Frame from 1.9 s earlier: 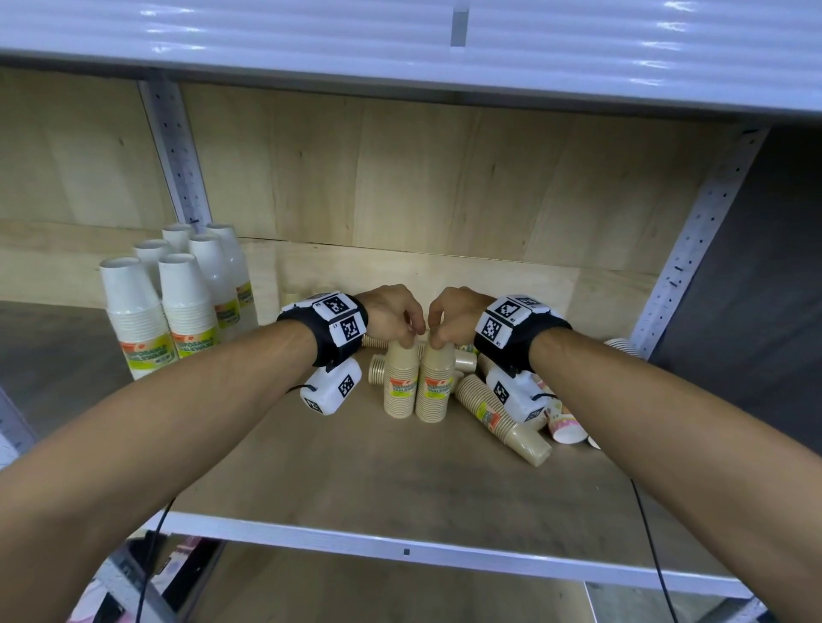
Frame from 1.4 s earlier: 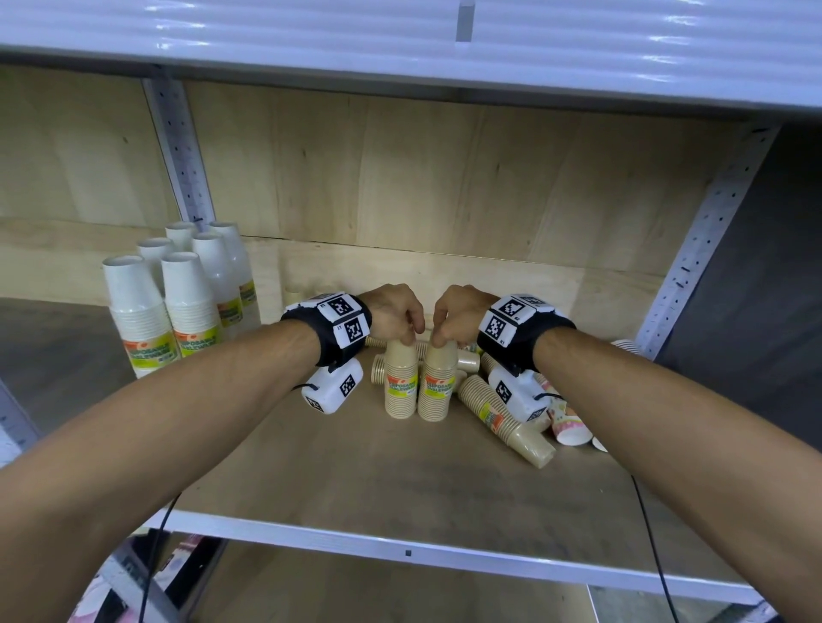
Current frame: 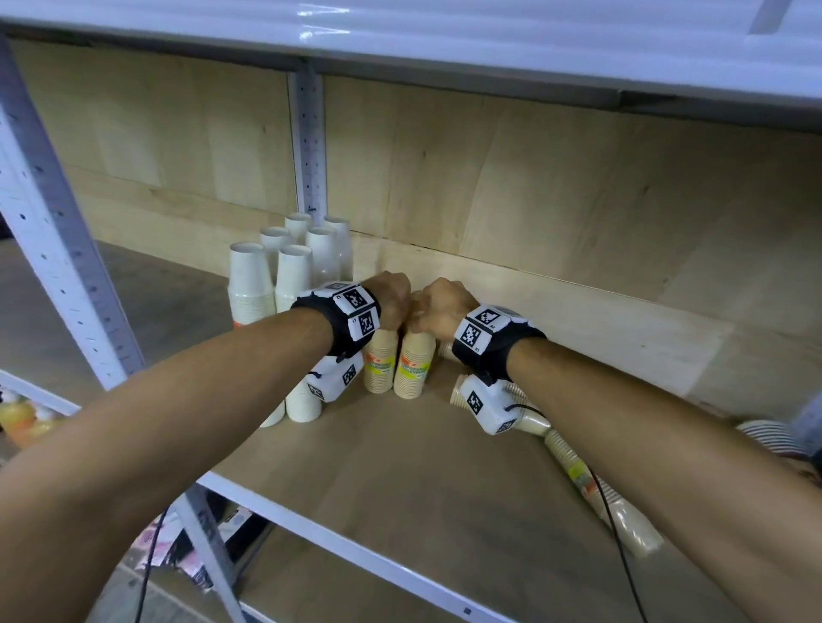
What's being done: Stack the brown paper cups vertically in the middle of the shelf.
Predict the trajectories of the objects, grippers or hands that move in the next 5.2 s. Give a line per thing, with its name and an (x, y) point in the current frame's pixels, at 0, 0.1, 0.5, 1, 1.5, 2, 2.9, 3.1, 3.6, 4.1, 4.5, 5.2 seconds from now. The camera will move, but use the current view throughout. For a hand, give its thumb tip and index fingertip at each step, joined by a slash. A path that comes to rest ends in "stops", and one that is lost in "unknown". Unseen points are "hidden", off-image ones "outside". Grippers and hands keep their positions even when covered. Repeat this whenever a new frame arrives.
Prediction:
stack of brown paper cups: (380, 361) (379, 360) (399, 357) stops
stack of brown paper cups: (414, 364) (413, 362) (439, 355) stops
stack of brown paper cups: (462, 392) (462, 392) (462, 392) (462, 392) (462, 392) (536, 423) (540, 417) (537, 424) stops
stack of brown paper cups: (598, 492) (598, 492) (598, 492) (598, 492) (598, 492) (595, 485) (581, 444) (565, 439) (557, 431) stops
left hand: (397, 314)/(395, 314) (396, 312)/(396, 308) (401, 298)/(405, 292) (501, 352)/(509, 334) (514, 412)/(526, 383) (488, 415)/(514, 394) (521, 416)/(527, 376) (514, 422)/(520, 381) (521, 407)/(521, 364) (544, 367)/(545, 349) stops
right hand: (411, 330)/(421, 324) (411, 329)/(422, 324) (443, 322)/(455, 312) (547, 403)/(565, 395) (592, 491)/(612, 463) (584, 512)/(616, 477) (576, 424)/(595, 403) (563, 409)/(583, 384) (553, 386)/(574, 367) (568, 378)/(570, 362) (564, 378)/(571, 363) (565, 383)/(572, 371)

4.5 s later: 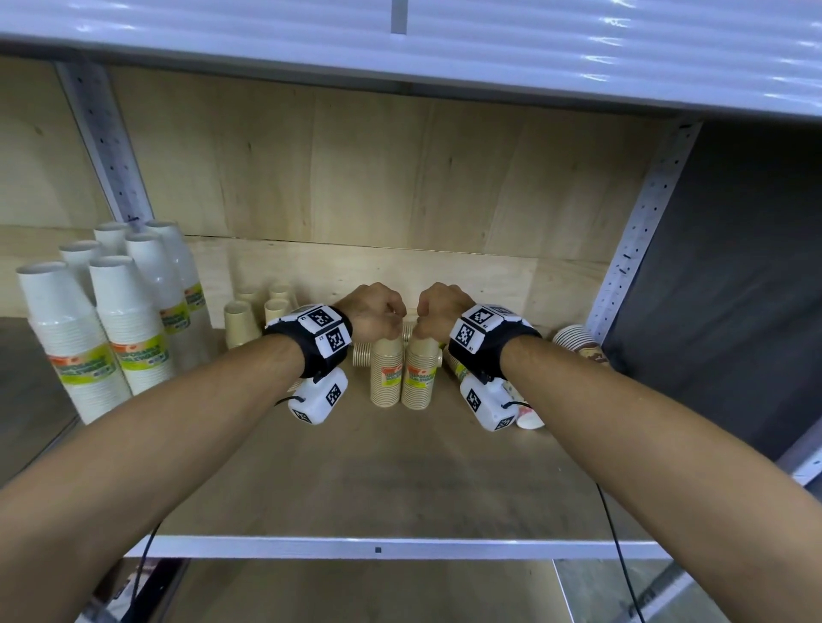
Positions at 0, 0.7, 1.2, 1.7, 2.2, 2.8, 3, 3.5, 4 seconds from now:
stack of brown paper cups: (387, 370) (386, 370) (349, 377) (259, 378) (236, 384) (235, 342) stops
stack of brown paper cups: (419, 372) (419, 372) (388, 374) (300, 377) (273, 378) (273, 328) stops
stack of brown paper cups: (362, 356) (362, 356) (362, 356) (362, 356) (362, 356) (362, 356) (362, 356) (362, 356) (418, 353)
stack of brown paper cups: (479, 392) (479, 392) (479, 392) (479, 392) (479, 392) (479, 392) (479, 392) (479, 392) (467, 367)
left hand: (400, 330)/(403, 313) (401, 327)/(404, 313) (357, 332)/(365, 322) (262, 335)/(270, 323) (239, 337)/(248, 329) (277, 298)/(285, 288) (322, 293)/(329, 282) (405, 334)/(412, 312) (413, 360)/(420, 334)
right hand: (419, 329)/(424, 316) (420, 334)/(426, 322) (379, 333)/(391, 319) (295, 341)/(303, 321) (265, 348)/(277, 333) (321, 311)/(330, 296) (370, 306)/(379, 291) (461, 355)/(473, 339) (455, 388)/(471, 351)

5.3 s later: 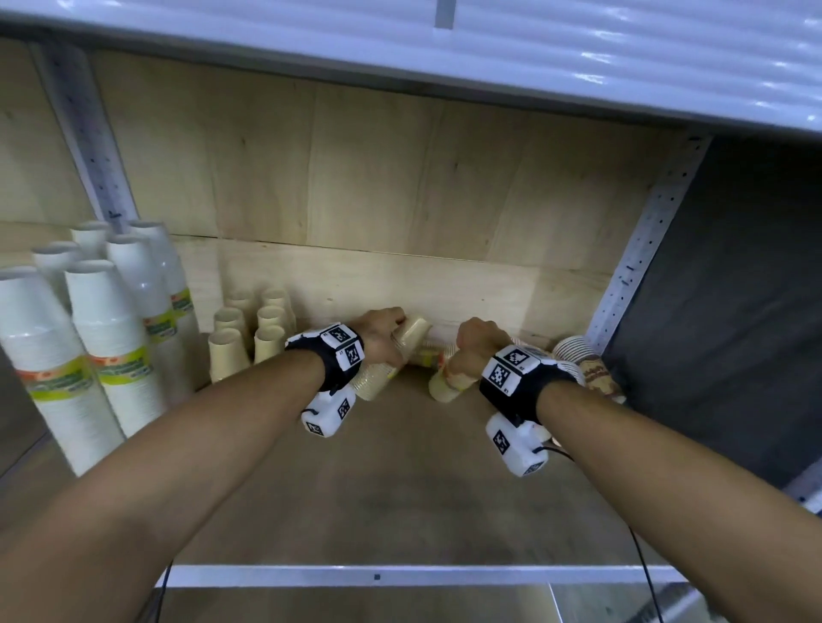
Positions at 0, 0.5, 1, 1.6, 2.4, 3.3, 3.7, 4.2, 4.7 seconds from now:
stack of brown paper cups: (390, 358) (385, 381) (384, 389) (385, 393) (384, 392) (300, 424) (220, 424) (210, 431) (218, 378)
stack of brown paper cups: (453, 376) (423, 399) (421, 399) (421, 401) (421, 399) (350, 423) (275, 423) (262, 421) (264, 381)
left hand: (403, 364)/(402, 329) (390, 390)/(391, 350) (402, 362)/(392, 336) (410, 340)/(401, 323) (402, 340)/(398, 326) (310, 365)/(312, 355) (225, 370)/(231, 359) (213, 371)/(225, 356) (278, 313)/(290, 299)
right hand: (449, 367)/(461, 345) (420, 362)/(424, 343) (415, 353)/(419, 330) (419, 351)/(426, 329) (419, 351)/(424, 333) (343, 376)/(346, 356) (272, 381)/(279, 361) (249, 380)/(257, 359) (330, 332)/(333, 312)

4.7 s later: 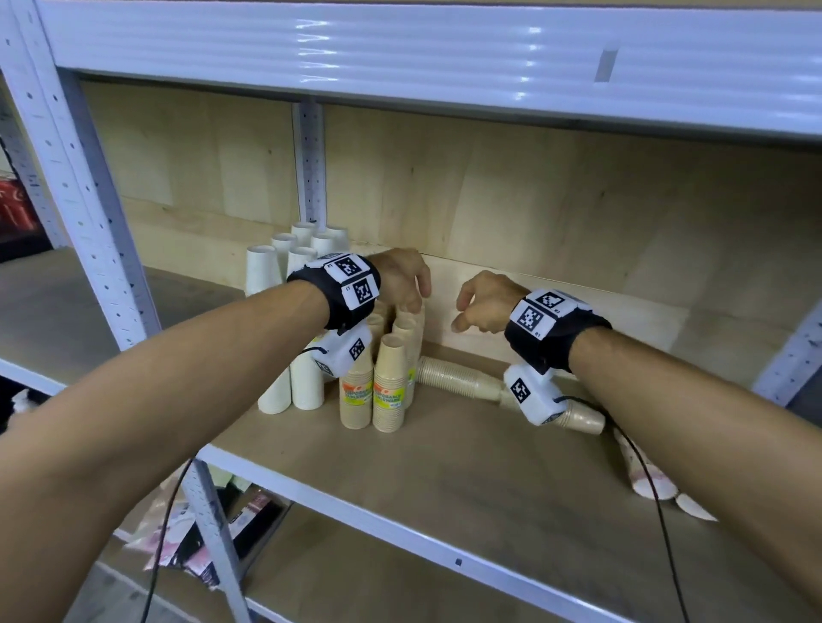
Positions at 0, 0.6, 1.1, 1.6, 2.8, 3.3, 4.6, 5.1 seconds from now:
stack of brown paper cups: (457, 379) (457, 379) (511, 363) (508, 367) (513, 364) (507, 373) (506, 376) (502, 379)
stack of brown paper cups: (565, 412) (565, 412) (540, 393) (541, 396) (536, 385) (534, 386) stops
left hand: (416, 306)/(427, 296) (488, 373)/(498, 349) (482, 396)/(490, 374) (479, 397)/(492, 384) (512, 359)/(512, 331) (519, 342)/(519, 327) (525, 340)/(519, 323) (513, 345)/(518, 338)
right hand: (455, 328)/(460, 313) (547, 392)/(555, 367) (551, 421)/(552, 405) (555, 422)/(557, 399) (533, 368)/(539, 345) (528, 351)/(552, 345) (534, 356)/(542, 333) (532, 358)/(541, 350)

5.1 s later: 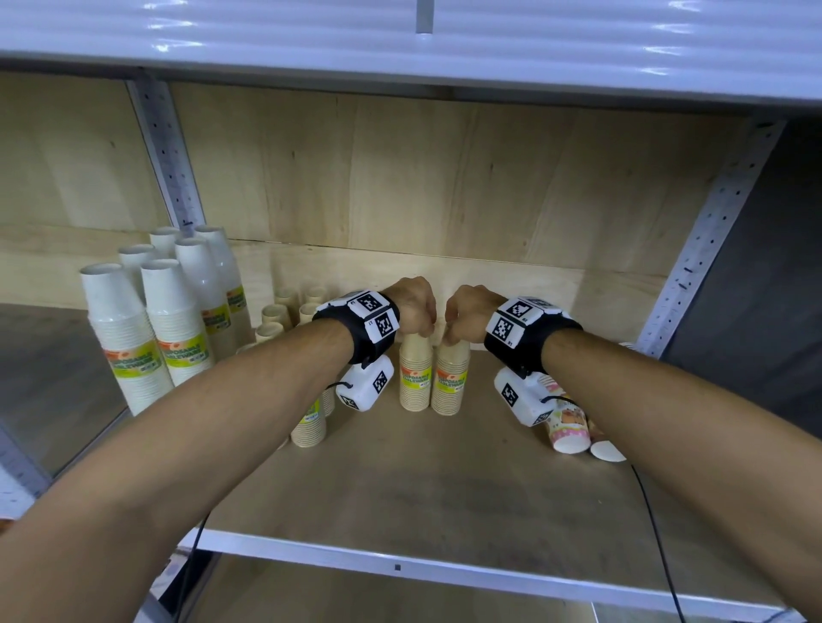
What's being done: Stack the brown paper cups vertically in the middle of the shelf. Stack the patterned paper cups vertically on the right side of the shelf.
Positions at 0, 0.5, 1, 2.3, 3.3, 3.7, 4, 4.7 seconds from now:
stack of brown paper cups: (415, 372) (368, 411) (272, 443) (249, 411) stops
stack of brown paper cups: (450, 376) (409, 416) (318, 453) (296, 398) stops
stack of pink patterned cups: (566, 426) (566, 426) (566, 426) (566, 426) (566, 426) (566, 404) (559, 402) (554, 385)
stack of brown patterned cups: (605, 444) (605, 444) (605, 444) (605, 444) (605, 444) (626, 395) (617, 396) (615, 392)
left hand: (426, 332)/(431, 323) (378, 361)/(378, 356) (276, 385)/(280, 372) (296, 321)/(307, 310) (555, 372)/(532, 349) (580, 406)/(546, 386) (572, 418)/(536, 371) (553, 389)/(535, 364)
right hand: (446, 343)/(454, 332) (401, 373)/(413, 357) (310, 409)/(324, 389) (328, 334)/(336, 317) (592, 381)/(606, 366) (590, 419)/(627, 380) (576, 425)/(642, 396) (605, 400)/(628, 389)

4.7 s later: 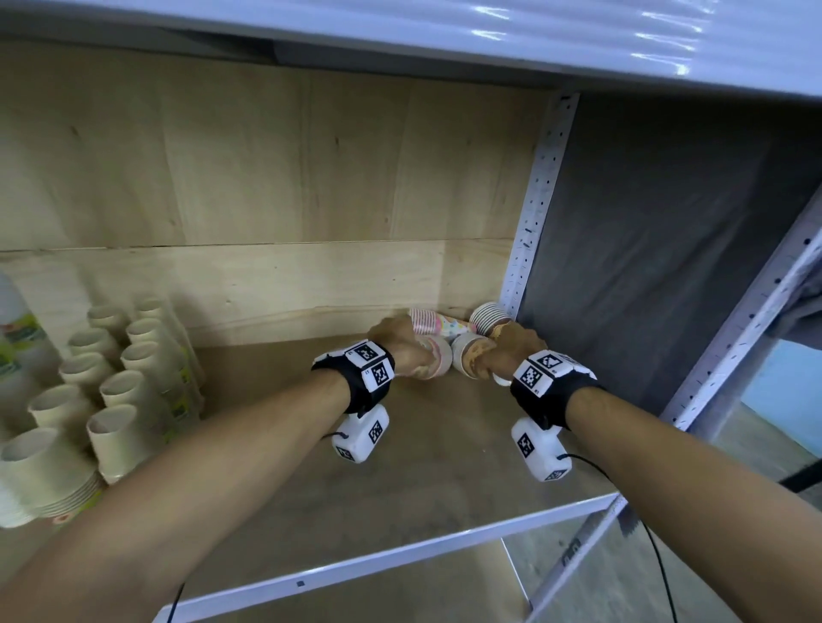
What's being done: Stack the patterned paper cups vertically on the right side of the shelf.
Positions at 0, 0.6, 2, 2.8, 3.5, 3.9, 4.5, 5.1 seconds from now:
stack of pink patterned cups: (430, 357) (400, 383) (397, 388) (290, 403) (223, 427) (247, 397) stops
stack of brown patterned cups: (475, 356) (448, 383) (446, 385) (343, 401) (280, 416) (302, 390) stops
stack of pink patterned cups: (439, 325) (439, 325) (439, 325) (439, 325) (439, 325) (439, 325) (532, 444) (528, 443)
stack of brown patterned cups: (491, 319) (491, 319) (491, 319) (491, 319) (491, 319) (491, 319) (467, 386) (454, 389)
left hand: (430, 360)/(413, 339) (423, 351)/(419, 330) (412, 353)/(411, 331) (314, 350)/(313, 333) (257, 365)/(256, 354) (364, 326)/(369, 303) (464, 390)/(486, 344) (443, 407)/(461, 369)
right hand: (477, 360)/(494, 345) (443, 345)/(443, 331) (437, 355)/(439, 335) (348, 359)/(350, 335) (290, 379)/(293, 333) (410, 356)/(414, 322) (528, 400)/(560, 398) (504, 432)/(512, 419)

